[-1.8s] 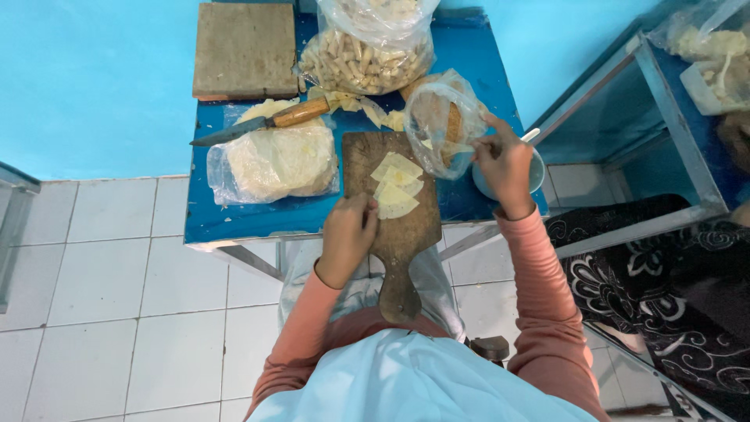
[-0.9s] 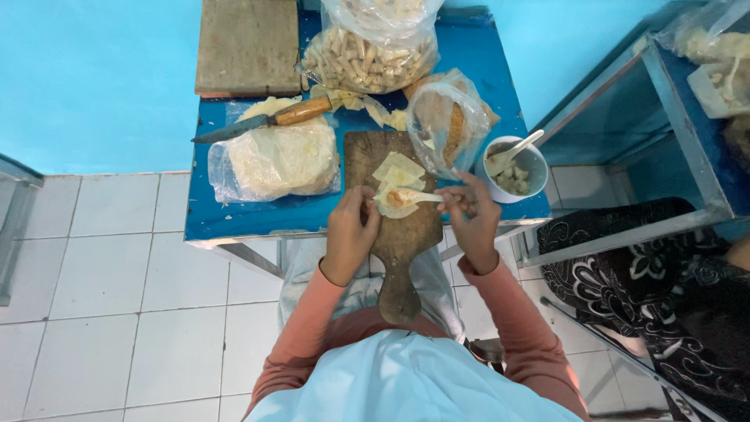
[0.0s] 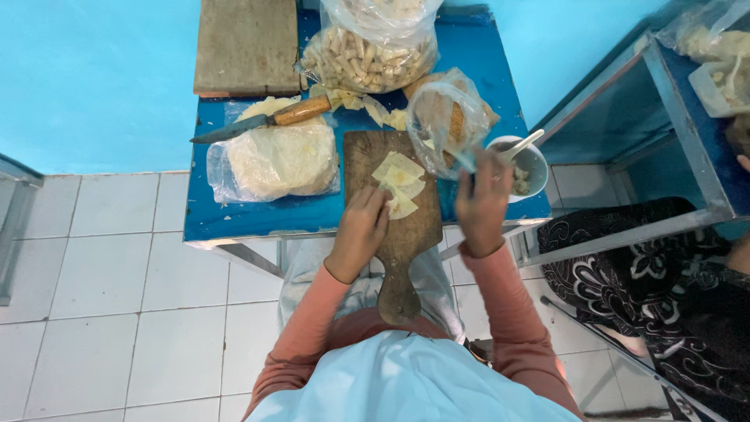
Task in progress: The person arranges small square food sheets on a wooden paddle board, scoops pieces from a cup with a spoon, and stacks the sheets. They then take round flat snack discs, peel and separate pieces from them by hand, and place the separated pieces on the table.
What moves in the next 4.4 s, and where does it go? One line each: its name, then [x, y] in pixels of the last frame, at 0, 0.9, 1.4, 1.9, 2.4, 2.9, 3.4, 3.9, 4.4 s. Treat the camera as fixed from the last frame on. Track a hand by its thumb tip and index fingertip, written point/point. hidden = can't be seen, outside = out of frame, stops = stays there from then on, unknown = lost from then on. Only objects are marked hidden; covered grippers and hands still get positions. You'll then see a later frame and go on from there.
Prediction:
small pastry wrapper piece: [400, 206] [393, 199] [393, 207] [393, 201] [391, 201] [391, 196] [393, 181] [406, 180] hidden
left hand: [387, 209]/[389, 198] [387, 212]/[390, 201] [391, 222]/[389, 205] [385, 206]/[387, 201] [386, 208]/[387, 203] [387, 197]/[388, 192] [384, 187]/[384, 174] [399, 185]/[390, 155] [380, 189]/[370, 164]
right hand: [467, 172]/[477, 151] [398, 211]/[404, 181] [400, 212]/[401, 180] [399, 203]/[403, 171] [398, 205]/[396, 172] [397, 201]/[395, 170] [402, 189]/[401, 155] [416, 187]/[426, 137] [464, 47]/outside

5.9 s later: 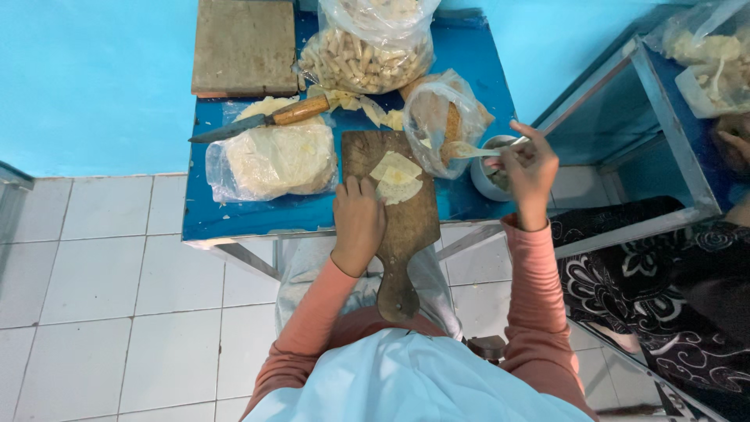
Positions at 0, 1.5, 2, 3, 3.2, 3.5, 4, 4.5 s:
white plastic spoon: [473, 151] [442, 151] stops
small pastry wrapper piece: [400, 191] [401, 197] [397, 194] [389, 202] stops
left hand: [384, 203]/[370, 190] [386, 200]/[386, 193] stops
right hand: [505, 148]/[513, 123] [460, 172]/[472, 150] [412, 193]/[424, 165] [397, 202]/[395, 174] [398, 200]/[401, 167] [396, 200]/[394, 179] [398, 198]/[397, 175] [394, 210]/[393, 175]

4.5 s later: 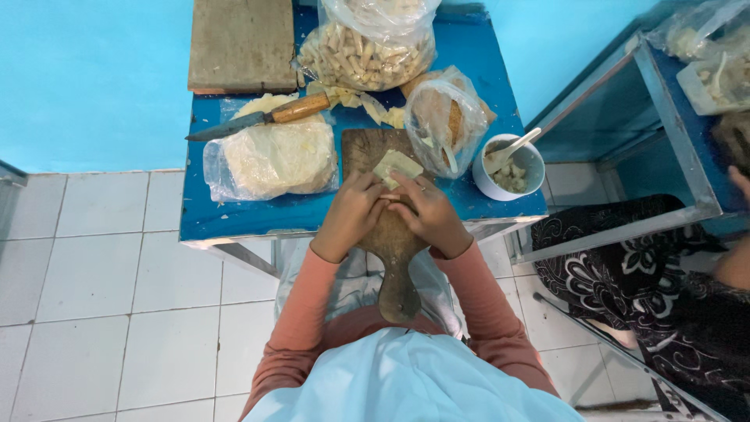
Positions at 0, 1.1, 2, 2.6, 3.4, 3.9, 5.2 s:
white plastic spoon: [443, 149] [443, 149] [443, 149] [443, 149] [445, 145] [447, 135] [404, 189]
small pastry wrapper piece: [389, 196] [390, 170] [405, 177] hidden hidden hidden hidden
small pastry wrapper piece: [397, 165] [397, 165] [397, 165] [397, 165] [397, 165] [401, 168] [388, 195]
left hand: [384, 203]/[384, 195] [381, 181]/[381, 177] [405, 178]/[394, 145] [391, 176]/[377, 155] [387, 174]/[374, 167] [385, 166]/[376, 148] [370, 193]/[362, 183]
right hand: [394, 208]/[393, 173] [400, 178]/[393, 153] [414, 174]/[417, 141] [457, 35]/outside [446, 151]/[458, 127] [468, 131]/[464, 108] [431, 193]/[437, 179]

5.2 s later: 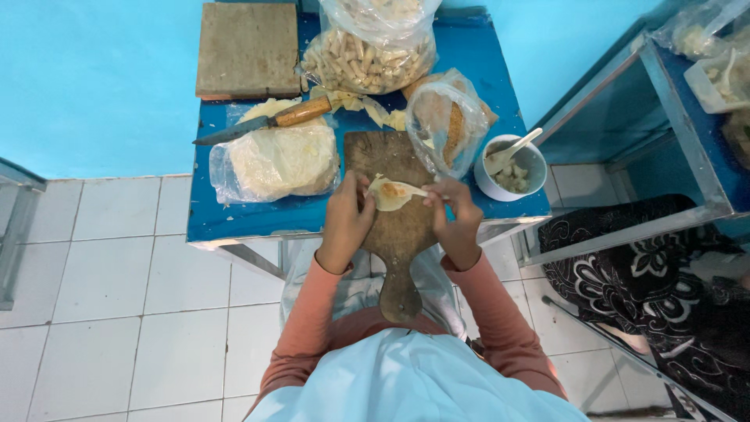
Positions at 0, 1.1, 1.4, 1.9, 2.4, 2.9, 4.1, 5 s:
white plastic spoon: [407, 190] [442, 153] stops
small pastry wrapper piece: [389, 196] [391, 195] [390, 194] [385, 190] [383, 190] [385, 190] [381, 181] [392, 161]
left hand: [373, 194]/[365, 184] [384, 200]/[383, 197] [384, 202]/[383, 198] [382, 204]/[383, 196] [382, 206]/[382, 199] [379, 197]/[379, 191] [373, 188]/[374, 181] [386, 171]/[376, 137]
right hand: [433, 194]/[439, 180] [406, 203]/[415, 171] [404, 196]/[412, 162] [394, 209]/[393, 175] [391, 207]/[392, 170] [394, 195]/[391, 163] [389, 184]/[380, 157] [398, 174]/[401, 125]

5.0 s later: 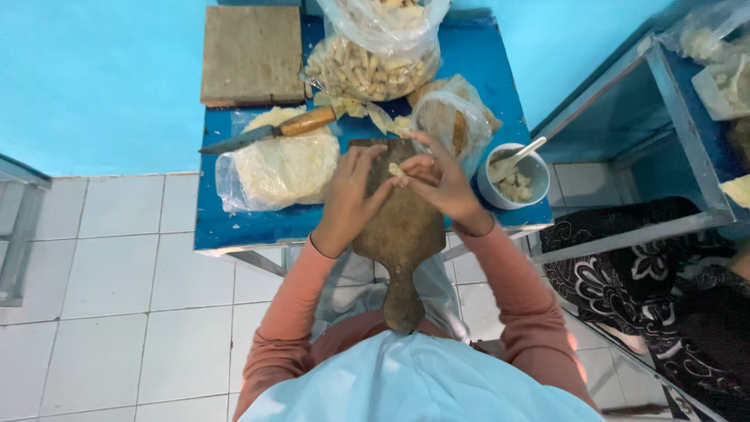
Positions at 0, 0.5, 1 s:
clear bag of rolled snacks: [375, 53] [380, 23] [388, 28]
left hand: [391, 180]/[382, 146] [362, 50]/outside outside
right hand: [403, 181]/[406, 132] [401, 33]/outside outside

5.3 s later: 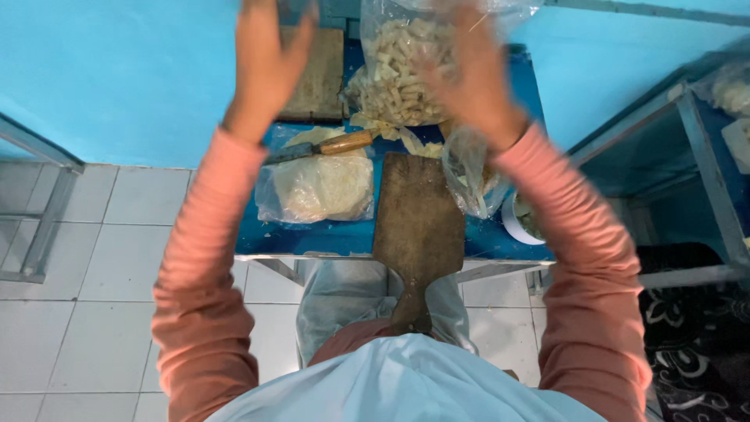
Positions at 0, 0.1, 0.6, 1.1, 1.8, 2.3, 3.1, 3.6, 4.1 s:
clear bag of rolled snacks: [410, 64] [410, 64] [413, 64] [411, 73] [414, 84] stops
knife with wooden handle: [316, 149] [316, 149] [316, 149] [316, 149] [361, 111] [369, 158] stops
clear plastic cover for wrappers: [316, 189] [316, 189] [316, 189] [316, 189] [319, 191] [325, 252] [324, 228] [322, 182] [316, 188]
round pastry wrapper sheets: hidden hidden hidden hidden [327, 163] [323, 173] [343, 116] [444, 141] [439, 219]

